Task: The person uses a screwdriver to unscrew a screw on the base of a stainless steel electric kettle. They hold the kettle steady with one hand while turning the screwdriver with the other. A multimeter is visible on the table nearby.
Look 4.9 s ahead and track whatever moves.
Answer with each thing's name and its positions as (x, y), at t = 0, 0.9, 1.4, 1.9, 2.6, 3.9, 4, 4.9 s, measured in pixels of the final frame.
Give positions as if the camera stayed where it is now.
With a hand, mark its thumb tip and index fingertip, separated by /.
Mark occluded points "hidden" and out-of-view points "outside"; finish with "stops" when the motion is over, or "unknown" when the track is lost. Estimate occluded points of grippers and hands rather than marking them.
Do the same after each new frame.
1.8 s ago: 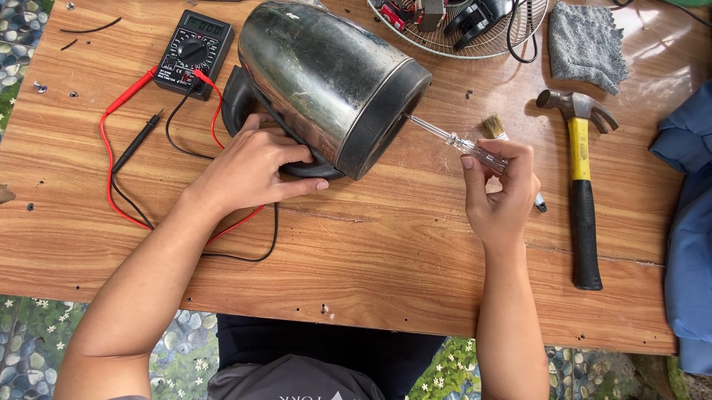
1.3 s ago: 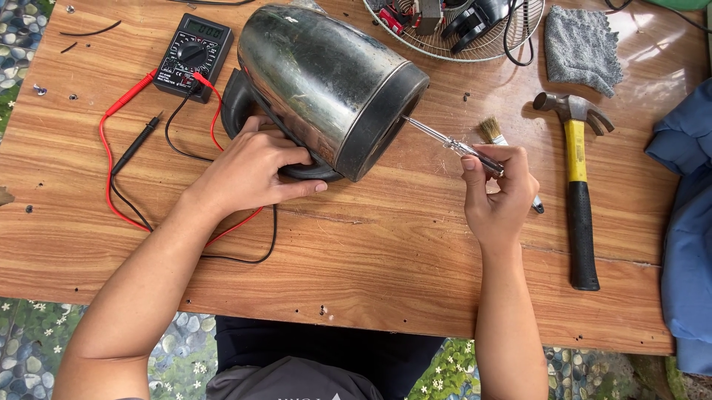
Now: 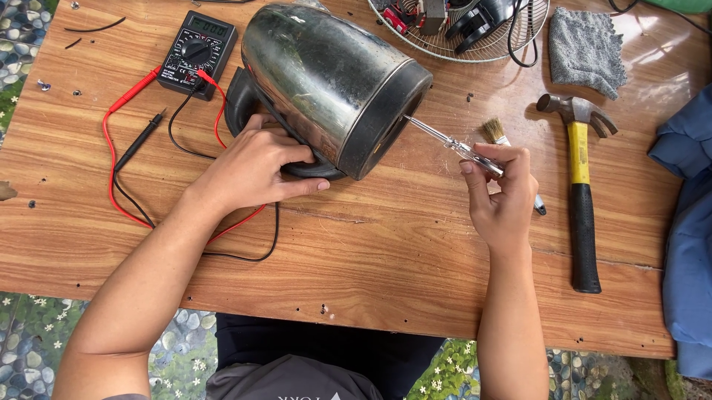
clear-handled tester screwdriver: (455, 146) (456, 146) (453, 152) (454, 153) (454, 162) (436, 170) (434, 168) (431, 165)
right hand: (466, 158)/(481, 147) (466, 156)/(478, 151) (464, 162)/(475, 164) (465, 161)/(474, 164) (489, 166)/(484, 181) (452, 163)/(463, 179) (451, 161)/(460, 176) (451, 160)/(455, 169)

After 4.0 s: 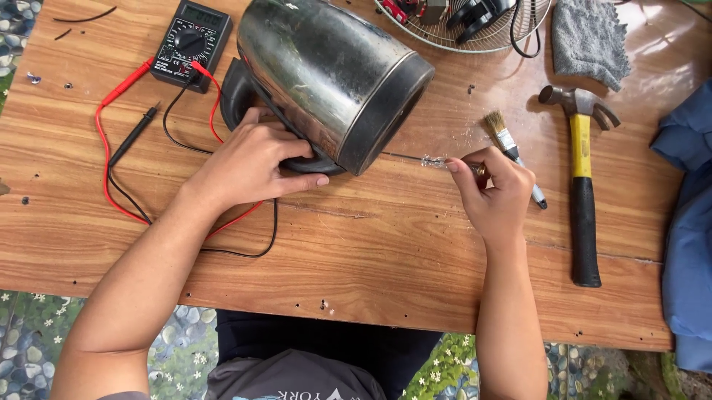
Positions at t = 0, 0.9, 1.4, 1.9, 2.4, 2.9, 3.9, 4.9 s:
clear-handled tester screwdriver: (435, 162) (432, 159) (422, 172) (414, 172) (416, 164) (421, 166) (426, 161) (432, 178)
stainless steel electric kettle: (327, 83) (326, 81) (327, 83) (327, 82) (320, 84) (323, 84) (332, 76) (337, 65)
left hand: (319, 183)/(306, 164) (316, 183)/(304, 166) (318, 183)/(304, 167) (319, 181)/(305, 164) (312, 185)/(299, 169) (312, 185)/(302, 165) (313, 184)/(305, 157) (332, 149)/(320, 122)
right hand: (452, 155)/(462, 171) (452, 155)/(456, 163) (428, 181)/(429, 172) (416, 180)/(422, 162) (417, 178)/(428, 165) (437, 190)/(440, 160) (433, 171)/(436, 162) (446, 191)/(462, 183)

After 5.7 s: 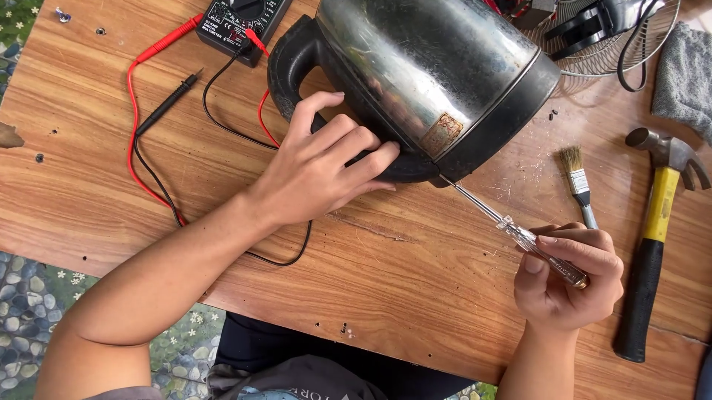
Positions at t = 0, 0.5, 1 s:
right hand: (536, 253)/(554, 247) (526, 258)/(547, 255) (541, 237)/(560, 235)

